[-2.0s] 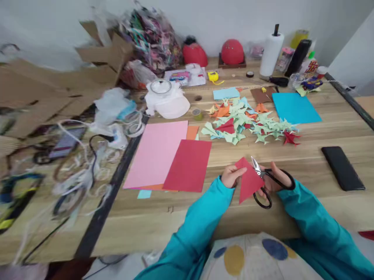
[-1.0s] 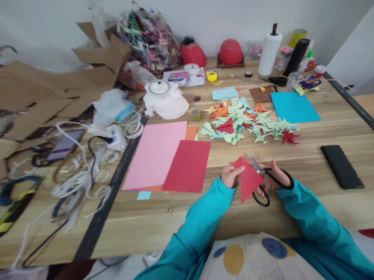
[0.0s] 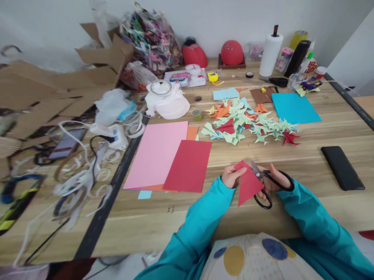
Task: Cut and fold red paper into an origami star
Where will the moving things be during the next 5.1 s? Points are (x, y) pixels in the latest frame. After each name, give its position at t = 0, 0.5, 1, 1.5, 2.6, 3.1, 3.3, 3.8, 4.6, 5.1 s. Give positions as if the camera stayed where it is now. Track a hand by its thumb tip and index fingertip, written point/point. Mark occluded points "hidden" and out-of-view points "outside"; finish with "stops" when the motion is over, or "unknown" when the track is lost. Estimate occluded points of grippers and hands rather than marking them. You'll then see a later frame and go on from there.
black-handled scissors: (268, 180) (267, 179) (267, 180) (266, 180) (265, 179) (265, 179) (265, 180) (266, 179) (271, 164) (273, 161)
left hand: (247, 169)/(251, 167) (245, 166)/(247, 167) (248, 169)/(251, 166) (247, 169)/(252, 166) (248, 170)/(250, 174) (248, 169)/(251, 173) (248, 169)/(251, 173) (248, 169)/(251, 172) (246, 168)/(247, 164) (245, 167)/(243, 160)
right hand: (268, 162)/(245, 171) (270, 159)/(247, 164) (268, 161)/(246, 165) (270, 160)/(246, 163) (268, 159)/(245, 164) (268, 160)/(245, 166) (268, 161)/(245, 166) (268, 159)/(245, 169) (265, 165)/(259, 153) (272, 164)/(275, 154)

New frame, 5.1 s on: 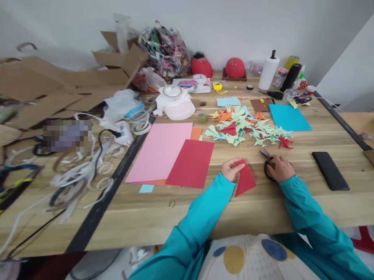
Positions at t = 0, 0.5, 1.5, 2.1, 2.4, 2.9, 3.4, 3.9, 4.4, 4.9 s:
small folded red paper: (244, 178) (245, 176) (249, 165) (240, 170) (241, 172) (245, 161) (250, 166) (246, 161) (247, 163) (244, 158)
thin red paper sliver: (236, 185) (235, 186) (199, 181) (207, 162) stops
left hand: (245, 165)/(242, 160) (244, 164)/(241, 159) (197, 167)/(198, 168) (248, 161)/(246, 161) (234, 152)/(232, 153) (254, 176)/(243, 151) (247, 165)/(243, 153) (235, 155)/(232, 148) (240, 168)/(247, 162) (245, 167)/(243, 161)
right hand: (269, 165)/(271, 157) (256, 175)/(254, 167) (254, 163)/(254, 166) (246, 168)/(251, 173) (247, 168)/(254, 176) (252, 161)/(256, 169) (256, 160)/(260, 170) (255, 160)/(256, 153) (258, 161)/(252, 159) (251, 165)/(251, 165)

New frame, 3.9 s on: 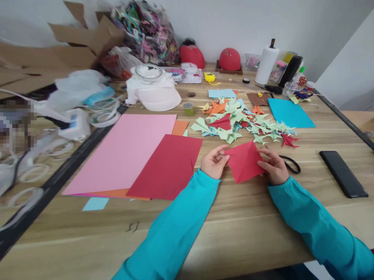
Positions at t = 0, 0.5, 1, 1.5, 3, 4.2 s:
left hand: (231, 155)/(227, 146) (237, 171)/(247, 163) (244, 171)/(242, 163) (240, 162)/(239, 162) (243, 162)/(240, 165) (239, 157)/(238, 159)
right hand: (258, 161)/(257, 152) (260, 162)/(253, 160) (252, 167)/(252, 167) (251, 165)/(257, 168) (251, 164)/(250, 163) (253, 160)/(253, 166)

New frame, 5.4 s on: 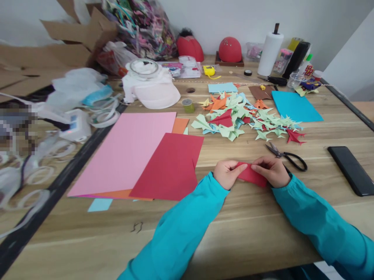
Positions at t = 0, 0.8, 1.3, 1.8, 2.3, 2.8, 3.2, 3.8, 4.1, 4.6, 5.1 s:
small folded red paper: (251, 174) (254, 172) (254, 167) (255, 166) (252, 167) (251, 166) (251, 167) (252, 167) (253, 168) (254, 168) (253, 177)
left hand: (249, 166)/(249, 171) (253, 167)/(250, 161) (251, 165)/(246, 159) (245, 156)/(242, 153) (256, 166)/(253, 168) (259, 172)/(257, 172) (259, 172)/(258, 183) (258, 170)/(256, 178) (248, 160)/(253, 173) (243, 158)/(250, 169) (250, 162)/(251, 165)
right hand: (251, 167)/(251, 167) (254, 164)/(255, 167) (256, 161)/(259, 163) (257, 159)/(259, 162) (257, 161)/(259, 163) (257, 162)/(258, 164) (257, 163)/(259, 165) (258, 161)/(260, 163) (257, 162)/(259, 164) (258, 162)/(260, 164) (252, 169)/(255, 171)

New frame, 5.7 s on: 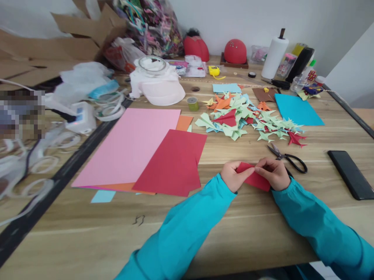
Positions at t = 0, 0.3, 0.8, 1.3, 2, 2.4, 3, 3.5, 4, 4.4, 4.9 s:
small folded red paper: (254, 177) (252, 170) (250, 166) (249, 168) (248, 168) (246, 169) (242, 157) (241, 156) (243, 158) (247, 156) (249, 154)
left hand: (255, 167)/(254, 169) (250, 161)/(250, 161) (247, 159)/(246, 158) (247, 159)/(246, 159) (245, 159)/(244, 160) (248, 160)/(245, 162) (250, 162)/(247, 163) (249, 160)/(246, 163) (252, 164)/(248, 166) (257, 167)/(251, 170) (256, 164)/(247, 178)
right hand: (254, 169)/(256, 171) (253, 168)/(254, 163) (257, 162)/(258, 166) (256, 165)/(259, 169) (256, 165)/(259, 169) (254, 171)/(260, 173) (258, 163)/(257, 170) (255, 169)/(255, 170) (254, 169)/(254, 170) (255, 167)/(257, 171) (257, 165)/(259, 168)

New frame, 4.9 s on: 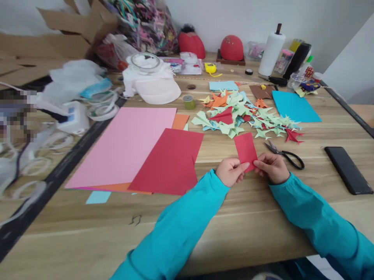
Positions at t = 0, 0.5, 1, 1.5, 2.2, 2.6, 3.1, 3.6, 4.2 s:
small folded red paper: (246, 152) (245, 153) (248, 149) (255, 161) (260, 173) (260, 175) (252, 166) (239, 166) (239, 170)
left hand: (252, 162)/(244, 175) (247, 157)/(243, 172) (251, 163)/(246, 173) (252, 171)/(242, 182) (254, 177)/(247, 187) (255, 180)/(245, 191) (246, 162)/(244, 169) (251, 166)/(245, 162) (242, 159)/(236, 150)
right hand: (254, 162)/(256, 165) (252, 163)/(256, 166) (254, 160)/(257, 164) (256, 160)/(253, 163) (251, 178)/(251, 168) (257, 166)/(256, 163) (265, 154)/(266, 156) (248, 170)/(247, 173) (247, 174)/(249, 180)

